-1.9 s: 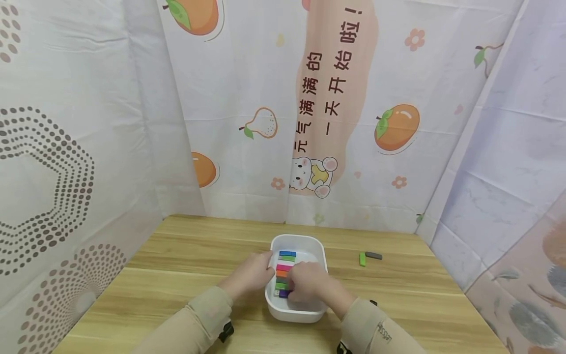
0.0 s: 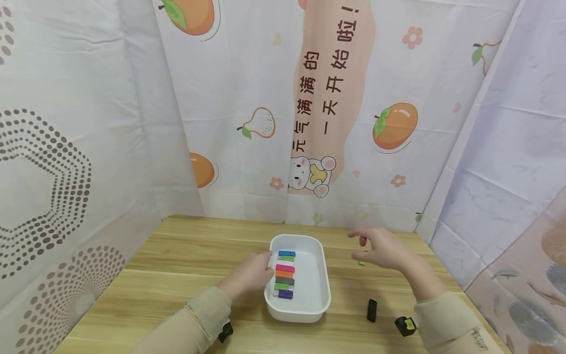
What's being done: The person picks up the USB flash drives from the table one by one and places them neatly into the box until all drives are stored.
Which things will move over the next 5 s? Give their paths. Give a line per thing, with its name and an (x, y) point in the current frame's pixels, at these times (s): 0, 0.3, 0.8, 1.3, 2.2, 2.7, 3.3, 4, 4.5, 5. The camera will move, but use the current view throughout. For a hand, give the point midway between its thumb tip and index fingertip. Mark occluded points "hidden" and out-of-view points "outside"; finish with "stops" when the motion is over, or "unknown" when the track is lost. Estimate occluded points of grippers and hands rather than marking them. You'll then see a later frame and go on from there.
black USB flash drive: (372, 310) (372, 310) (372, 310) (372, 310) (372, 310) (372, 310) (371, 310) (365, 307) (362, 303) (359, 294)
right hand: (350, 249) (360, 253) (370, 263) (374, 277) (375, 300) (376, 308) (374, 311) (375, 312) (372, 309) (369, 299)

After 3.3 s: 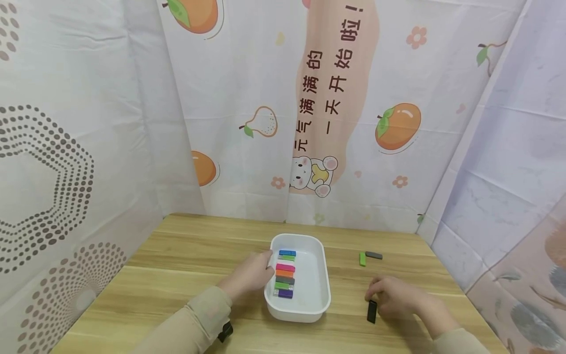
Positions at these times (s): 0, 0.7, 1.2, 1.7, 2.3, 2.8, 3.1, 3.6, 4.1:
black USB flash drive: (372, 311) (366, 308) (363, 303) (360, 295) (359, 275) (355, 257) (349, 247) (341, 235) (332, 228)
right hand: (375, 312) (375, 313) (372, 310) (370, 299) (367, 279) (363, 262) (357, 252) (349, 240) (339, 233)

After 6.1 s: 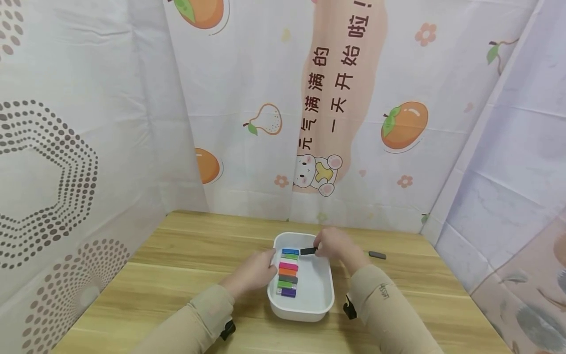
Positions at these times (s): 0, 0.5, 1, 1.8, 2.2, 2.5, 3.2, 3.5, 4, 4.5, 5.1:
right hand: (315, 254) (316, 256) (317, 254) (315, 253) (311, 244) (309, 233) (324, 211) (335, 206) (354, 203) (367, 214) (374, 228)

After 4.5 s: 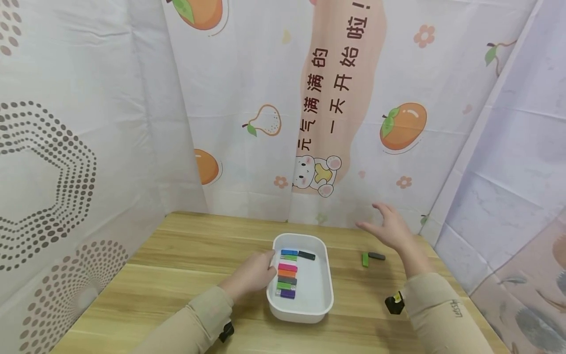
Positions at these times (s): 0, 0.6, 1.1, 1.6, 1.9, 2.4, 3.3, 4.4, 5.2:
right hand: (366, 214) (373, 229) (372, 241) (371, 253) (371, 259) (370, 264) (368, 267) (372, 270) (373, 268)

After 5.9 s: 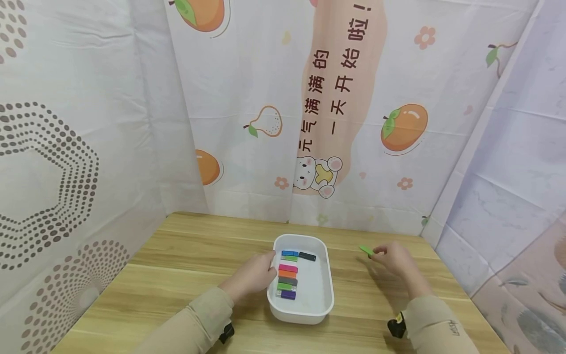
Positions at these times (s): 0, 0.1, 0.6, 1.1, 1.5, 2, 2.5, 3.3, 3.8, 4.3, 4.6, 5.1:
green USB flash drive: (367, 251) (366, 250) (363, 241) (362, 237) (359, 229) (351, 223) (340, 223) (320, 228) (310, 236) (306, 247) (306, 250) (304, 255)
right hand: (373, 257) (372, 256) (371, 248) (370, 243) (366, 236) (357, 229) (347, 228) (326, 234) (315, 241) (312, 252) (312, 256) (312, 259)

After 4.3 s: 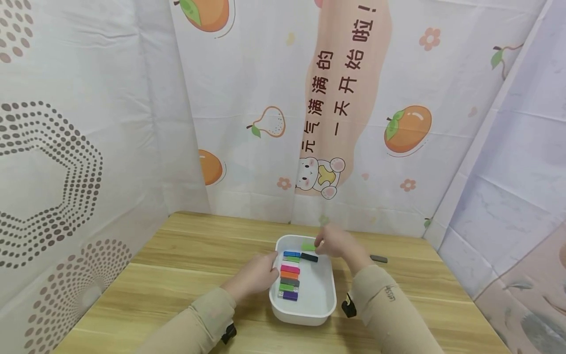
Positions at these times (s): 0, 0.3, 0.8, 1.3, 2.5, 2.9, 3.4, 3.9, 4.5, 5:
green USB flash drive: (309, 248) (308, 252) (307, 256) (305, 261) stops
right hand: (314, 253) (314, 257) (314, 260) (316, 262) (314, 259) (314, 249) (320, 234) (336, 224) (363, 217) (382, 225)

